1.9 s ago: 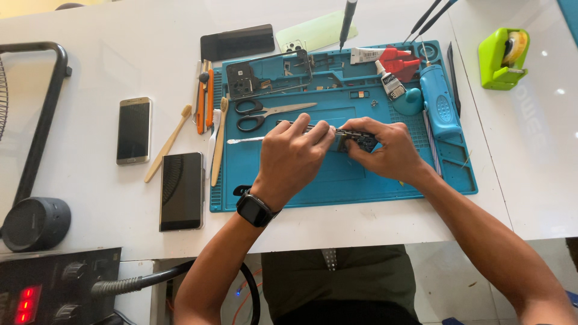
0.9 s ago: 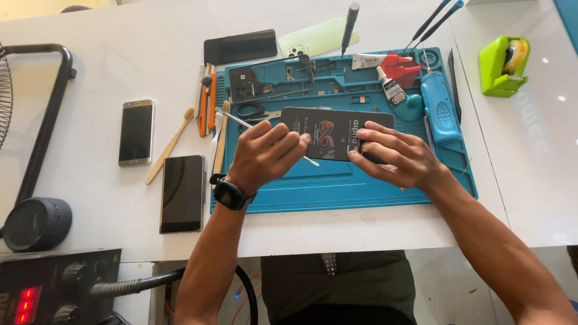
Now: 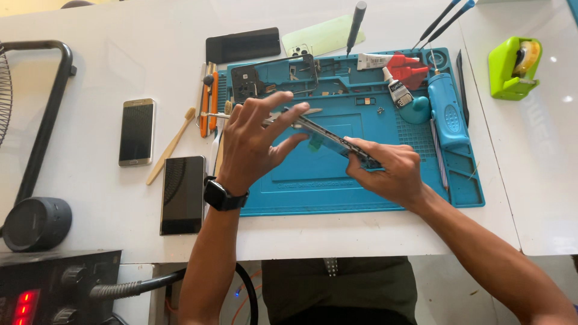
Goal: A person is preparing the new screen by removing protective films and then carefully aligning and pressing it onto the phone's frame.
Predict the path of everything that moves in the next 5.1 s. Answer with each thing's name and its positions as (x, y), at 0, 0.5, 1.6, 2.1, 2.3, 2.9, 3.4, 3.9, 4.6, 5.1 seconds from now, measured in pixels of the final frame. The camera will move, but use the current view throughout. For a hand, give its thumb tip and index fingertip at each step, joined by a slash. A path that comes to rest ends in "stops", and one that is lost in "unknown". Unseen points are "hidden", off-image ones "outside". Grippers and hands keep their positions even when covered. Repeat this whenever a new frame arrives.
black phone with printed screen film: (334, 139) (340, 128) (336, 134) stops
thin metal pry tool: (248, 118) (285, 151) (281, 152) stops
left hand: (307, 138)/(305, 112) (325, 148)/(335, 141) (329, 149)/(334, 144) stops

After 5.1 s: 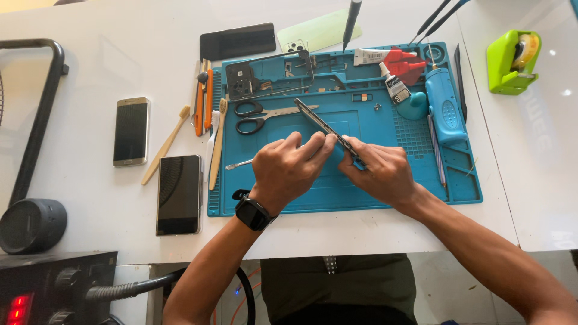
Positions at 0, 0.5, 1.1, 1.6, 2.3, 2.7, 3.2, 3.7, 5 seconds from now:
black phone with printed screen film: (331, 132) (330, 134) (330, 133) (330, 133) (331, 133) (328, 132) (334, 126) (341, 131) (368, 113)
thin metal pry tool: (275, 153) (274, 155) (274, 154) (274, 155) (274, 155) (258, 140) (256, 144) (263, 140) (309, 145)
left hand: (327, 147)/(331, 144) (327, 146)/(330, 143) (326, 146)/(330, 143) (327, 147)/(331, 143) (327, 147)/(329, 143) (321, 154)/(312, 114) (302, 140)/(299, 144) (308, 142)/(303, 146) (351, 168)/(338, 145)
right hand: (348, 155)/(343, 147) (347, 155)/(344, 147) (349, 154)/(343, 145) (349, 155)/(342, 146) (348, 155)/(342, 146) (350, 154)/(344, 146) (356, 158)/(354, 153) (366, 154)/(370, 147) (381, 92)/(377, 96)

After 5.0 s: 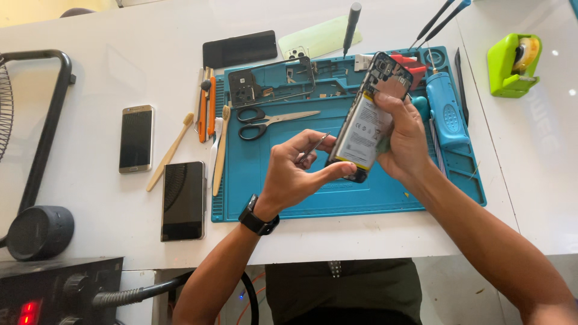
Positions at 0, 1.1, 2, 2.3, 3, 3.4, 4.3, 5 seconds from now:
black phone with printed screen film: (370, 117) (375, 144) (341, 161) (317, 145) (268, 137) (265, 142) (256, 145) (257, 158)
thin metal pry tool: (312, 150) (316, 139) hidden hidden (285, 164) (294, 157) (345, 140) (358, 144)
left hand: (354, 173)/(340, 149) (323, 142)/(325, 135) (328, 150)/(311, 131) (313, 125)/(301, 117) (270, 112)/(274, 118) (267, 120)/(267, 122) (241, 123)/(263, 107) (241, 141)/(255, 141)
right hand: (382, 97)/(379, 101) (382, 124)/(363, 119) (349, 145)/(327, 153) (333, 163)/(323, 148) (326, 154)/(306, 145) (319, 143)/(314, 145) (378, 120)/(367, 126) (356, 158)/(357, 148)

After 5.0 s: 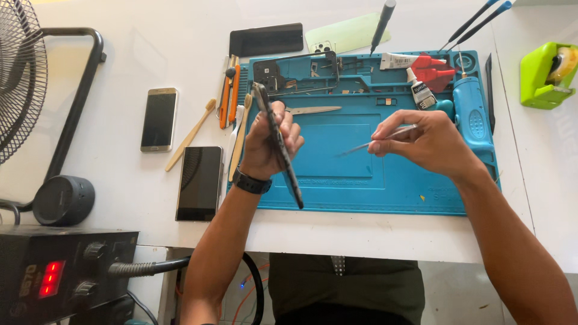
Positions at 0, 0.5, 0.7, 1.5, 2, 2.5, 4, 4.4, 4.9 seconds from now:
black phone with printed screen film: (278, 144) (296, 131) (298, 134) (307, 143) (314, 148) (316, 150) stops
left hand: (264, 127)/(278, 127) (297, 110)/(304, 108) (302, 114)/(307, 108) (312, 116)/(313, 125) (321, 122)/(321, 132) (325, 128)/(327, 130) (329, 135)/(329, 135) (332, 136)/(329, 135) (335, 135)/(331, 135)
right hand: (376, 154)/(377, 144) (397, 160)/(386, 150) (384, 159)/(388, 156) (343, 144)/(336, 133) (345, 152)/(338, 149) (348, 156)/(344, 159) (349, 163)/(341, 165) stops

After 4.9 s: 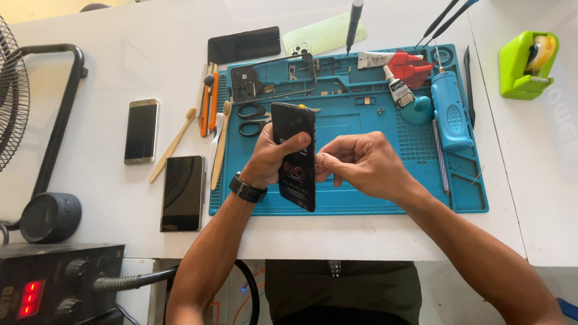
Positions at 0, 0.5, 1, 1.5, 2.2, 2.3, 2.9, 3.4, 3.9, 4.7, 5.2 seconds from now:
left hand: (308, 140)/(304, 140) (310, 140)/(306, 140) (310, 141)/(308, 140) (310, 140)/(309, 138) (309, 141)/(306, 140) (309, 141)/(306, 141) (310, 141)/(309, 139) (308, 141)/(308, 138) (307, 142)/(306, 137) (309, 140)/(308, 137) (296, 131)/(296, 134)
right hand: (323, 165)/(316, 168) (325, 164)/(317, 168) (323, 165)/(317, 167) (325, 164)/(317, 167) (323, 164)/(315, 166) (323, 164)/(314, 166) (323, 164)/(315, 166) (322, 163)/(314, 165) (322, 163)/(315, 167) (323, 161)/(316, 165) (355, 126)/(344, 115)

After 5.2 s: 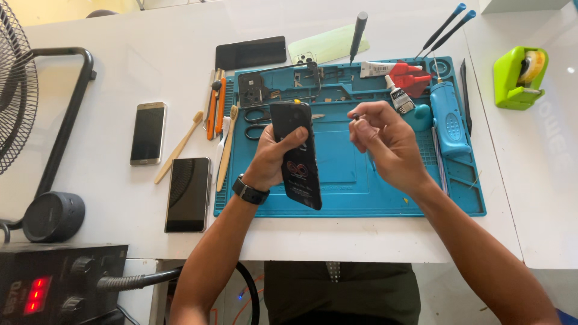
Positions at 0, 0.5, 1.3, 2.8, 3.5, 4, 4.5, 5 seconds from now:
black phone with printed screen film: (296, 155) (288, 155) (297, 162) (303, 166) stops
thin metal pry tool: (368, 152) (363, 132) (375, 139) (385, 150) stops
left hand: (304, 134)/(303, 137) (292, 131)/(290, 140) (296, 137)/(301, 145) (304, 141)/(311, 151) (307, 145)/(312, 156) stops
right hand: (361, 130)/(350, 120) (367, 163)/(360, 155) (335, 159)/(346, 147) (329, 169)/(351, 157) stops

